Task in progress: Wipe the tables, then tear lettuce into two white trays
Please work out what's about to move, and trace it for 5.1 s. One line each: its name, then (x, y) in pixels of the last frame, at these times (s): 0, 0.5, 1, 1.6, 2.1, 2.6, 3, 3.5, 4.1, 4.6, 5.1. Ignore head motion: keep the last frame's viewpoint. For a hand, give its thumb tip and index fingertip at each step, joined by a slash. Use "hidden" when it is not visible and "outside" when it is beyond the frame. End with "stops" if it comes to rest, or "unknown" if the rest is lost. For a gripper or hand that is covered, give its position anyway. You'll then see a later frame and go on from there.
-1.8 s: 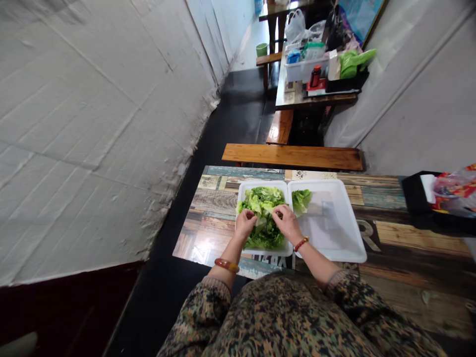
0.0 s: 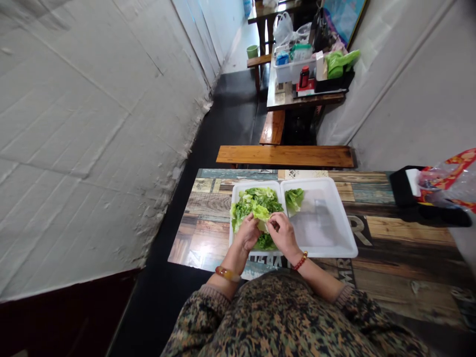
small pale green lettuce leaves: (261, 213) (260, 218) (265, 217) (270, 211) (265, 210) (301, 193) (296, 195) stops
handful of small lettuce pieces: hidden hidden hidden hidden hidden hidden hidden hidden hidden (247, 224) (231, 227)
left hand: (264, 216)/(262, 215) (266, 222)/(264, 221) (256, 223)/(256, 215) (230, 208)/(230, 211) unknown
right hand: (270, 223)/(268, 225) (268, 231)/(269, 225) (265, 228)/(265, 221) (270, 220)/(270, 215) (265, 216)/(264, 206) (302, 195)/(305, 190) (290, 203)/(304, 191) (288, 203)/(287, 195) (256, 232)/(254, 232) (250, 227)/(254, 225) (255, 218)/(251, 217)

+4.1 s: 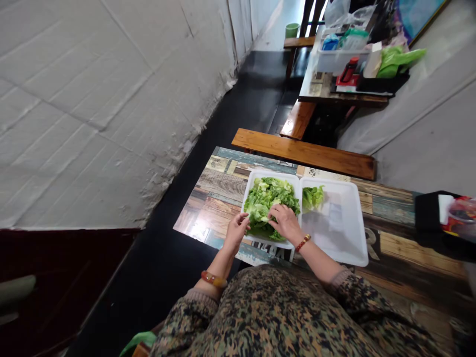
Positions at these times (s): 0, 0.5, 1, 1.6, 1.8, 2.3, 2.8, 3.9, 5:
handful of small lettuce pieces: hidden (268, 210) (249, 209) (251, 212) (259, 216) (256, 217) (242, 215) (254, 204) (290, 200)
left hand: (251, 218)/(249, 215) (259, 214)/(257, 208) (251, 209)/(252, 208) (251, 213)/(249, 214) (258, 208)/(262, 212) (263, 222)/(260, 213) (251, 220)/(246, 213) (256, 207)/(258, 201) (292, 206)/(291, 203)
right hand: (272, 220)/(270, 219) (272, 213)/(275, 213) (275, 206)/(270, 204) (273, 202)/(271, 202) (273, 210)/(269, 209) (268, 221)/(263, 219) (271, 204)/(271, 200) (260, 204)/(261, 205) (289, 209)/(287, 205)

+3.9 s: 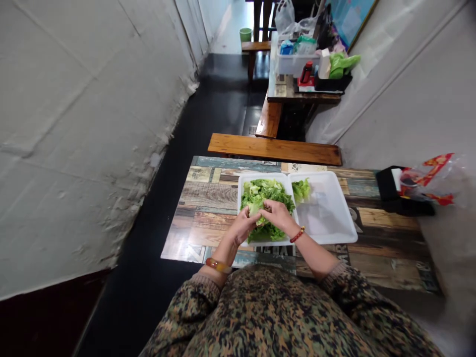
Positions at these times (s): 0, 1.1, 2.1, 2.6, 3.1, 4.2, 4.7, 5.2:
handful of small lettuce pieces: (255, 210) (288, 198) (304, 182) (308, 179) (310, 177) (306, 181) (301, 182) (302, 187)
left hand: (259, 213)/(258, 206) (293, 204)/(290, 201) (273, 189)/(264, 183) (272, 192)/(262, 186) (269, 194)/(259, 189) (261, 193)/(253, 191) (254, 195)/(246, 193) (252, 210)/(245, 208)
right hand: (261, 209)/(262, 209) (292, 208)/(288, 204) (304, 192)/(300, 181) (305, 185)/(299, 175) (302, 184)/(295, 180) (300, 192)/(294, 180) (302, 192)/(306, 181) (268, 199)/(264, 192)

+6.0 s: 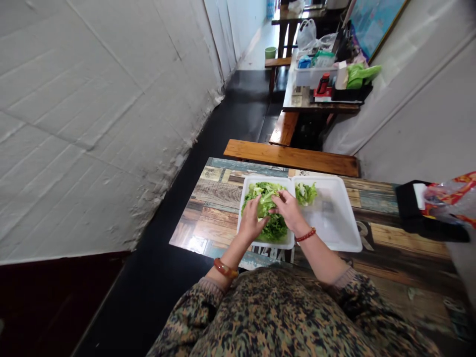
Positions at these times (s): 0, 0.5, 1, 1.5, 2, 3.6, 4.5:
broad light green lettuce leaves: (266, 201) (236, 206) (239, 206) (254, 200) (250, 195) hidden (325, 193)
left hand: (266, 216)/(261, 197) (241, 215)/(237, 211) (238, 212)/(240, 210) (256, 211)/(252, 202) (255, 202)/(257, 200) (263, 195)/(257, 191) (258, 214)/(256, 214)
right hand: (271, 196)/(273, 196) (253, 208)/(254, 203) (272, 196)/(273, 194) (260, 199)/(262, 199) (275, 195)/(273, 193) unknown

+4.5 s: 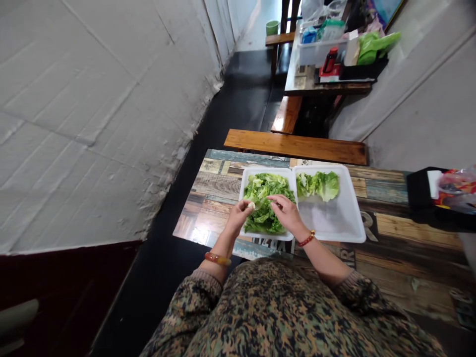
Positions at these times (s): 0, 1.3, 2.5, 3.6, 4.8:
left hand: (254, 208)/(253, 207) (276, 193)/(277, 180) (246, 199)/(246, 202) (253, 200)/(251, 199) (264, 205)/(264, 203)
right hand: (273, 203)/(265, 199) (285, 187)/(283, 184) (259, 185)/(253, 184) (281, 188)/(278, 190) (274, 197)/(276, 198)

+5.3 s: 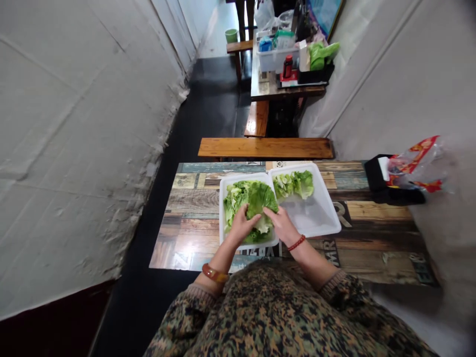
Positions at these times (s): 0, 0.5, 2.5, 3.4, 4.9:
large dark green lettuce leaf: (261, 201) hidden (288, 214) hidden hidden
ruffled bright green lettuce leaf: hidden hidden (264, 219) hidden (291, 210)
left hand: (258, 214)/(254, 207) (229, 212)/(227, 211) (263, 234)/(259, 231) (258, 225)/(252, 218) (242, 219)/(240, 222)

